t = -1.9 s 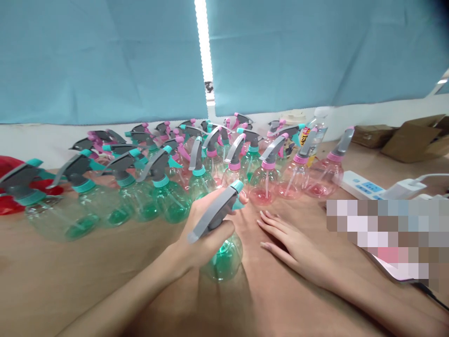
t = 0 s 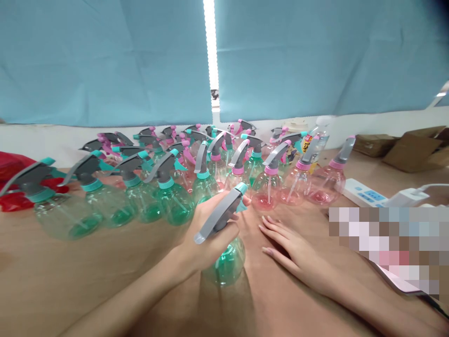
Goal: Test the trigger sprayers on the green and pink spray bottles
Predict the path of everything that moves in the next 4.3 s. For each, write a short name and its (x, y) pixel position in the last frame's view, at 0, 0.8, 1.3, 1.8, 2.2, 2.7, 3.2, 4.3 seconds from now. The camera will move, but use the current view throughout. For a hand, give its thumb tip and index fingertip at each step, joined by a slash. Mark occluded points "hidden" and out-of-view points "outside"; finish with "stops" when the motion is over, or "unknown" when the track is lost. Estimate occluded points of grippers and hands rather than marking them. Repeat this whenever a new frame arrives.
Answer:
left hand: (235, 225)/(246, 212) (233, 225)/(237, 225) (237, 221)/(237, 218) (237, 222)/(239, 218) (238, 221)/(239, 215) (237, 222)/(241, 215) (233, 225)/(241, 217) (242, 219)/(236, 225)

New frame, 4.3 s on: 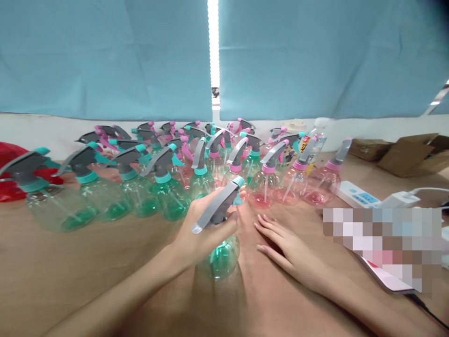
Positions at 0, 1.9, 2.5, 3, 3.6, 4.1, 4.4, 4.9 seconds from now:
green spray bottle with grey trigger head: (220, 241) outside (18, 220) (13, 209) stops
green spray bottle with grey trigger head: (51, 198) outside (11, 228) outside outside (192, 254) (197, 248) (197, 243)
left hand: (237, 215)/(232, 220) outside outside/(5, 205) outside (130, 264)/(148, 232) (208, 221)/(224, 200) (214, 219)/(226, 204) (212, 222)/(223, 208)
right hand: (260, 249)/(253, 226) (11, 236)/(52, 197) (2, 230)/(55, 191) outside/(31, 216) outside/(131, 276) (241, 260)/(237, 234) (231, 247)/(225, 228) (229, 246)/(223, 227)

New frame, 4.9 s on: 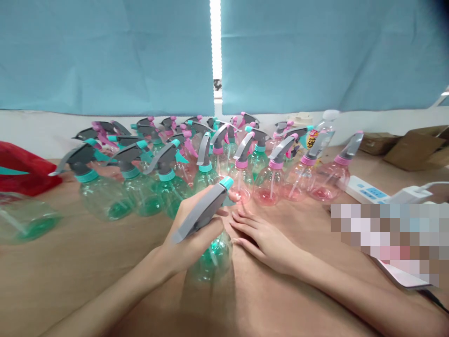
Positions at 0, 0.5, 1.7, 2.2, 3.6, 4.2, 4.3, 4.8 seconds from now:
green spray bottle with grey trigger head: (210, 244) (206, 247) (207, 239) (207, 241) (206, 242) (204, 242) (204, 242) (206, 235)
left hand: (223, 221)/(233, 206) (214, 221)/(219, 221) (219, 216)/(229, 200) (216, 214)/(230, 197) (213, 217)/(223, 214) unknown

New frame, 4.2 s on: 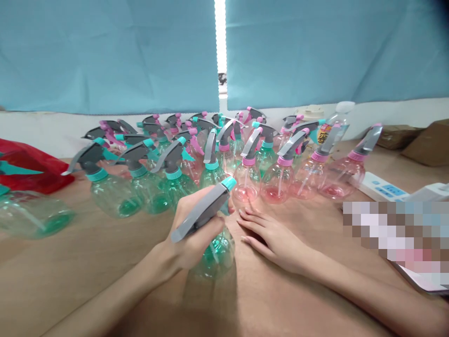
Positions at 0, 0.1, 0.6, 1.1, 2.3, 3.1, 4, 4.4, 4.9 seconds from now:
green spray bottle with grey trigger head: (213, 241) (213, 241) (215, 234) (214, 238) (215, 236) (216, 236) stops

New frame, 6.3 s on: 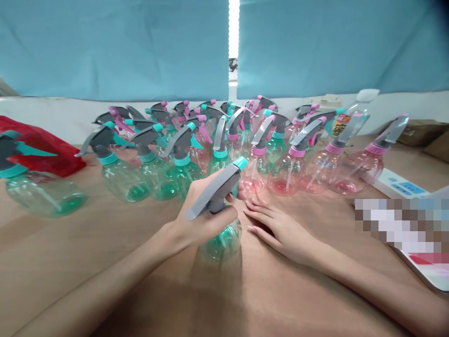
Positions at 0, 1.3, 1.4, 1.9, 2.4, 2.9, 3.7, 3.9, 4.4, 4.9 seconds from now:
left hand: (231, 207)/(231, 202) (234, 203)/(252, 174) (234, 203)/(253, 173) (236, 203)/(253, 173) (228, 207)/(247, 185) (227, 205)/(235, 193) (232, 205)/(252, 176) (232, 205)/(251, 176) (232, 207)/(253, 177) (239, 199)/(240, 178)

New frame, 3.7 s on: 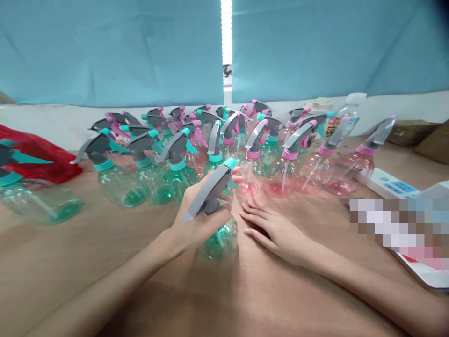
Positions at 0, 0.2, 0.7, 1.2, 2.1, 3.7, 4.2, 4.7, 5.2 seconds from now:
green spray bottle with grey trigger head: (217, 224) (217, 224) (217, 225) (218, 225) (149, 244) (75, 200) (74, 190) stops
green spray bottle with grey trigger head: (116, 176) (116, 176) (116, 176) (116, 176) (116, 176) (109, 197) (93, 268) (207, 269) (215, 233)
left hand: (226, 210)/(245, 180) (226, 209)/(244, 180) (226, 211)/(246, 181) (233, 203)/(234, 182) (146, 261)/(144, 229) (57, 206)/(50, 188) (85, 265)/(88, 206) (224, 237)/(230, 211) (229, 209)/(239, 192)
right hand: (247, 233)/(239, 216) (247, 233)/(239, 217) (247, 234)/(239, 216) (247, 233)/(239, 218) (198, 213)/(198, 211) (78, 206)/(108, 182) (73, 289)/(104, 240) (191, 318)/(204, 245) (263, 236)/(254, 217)

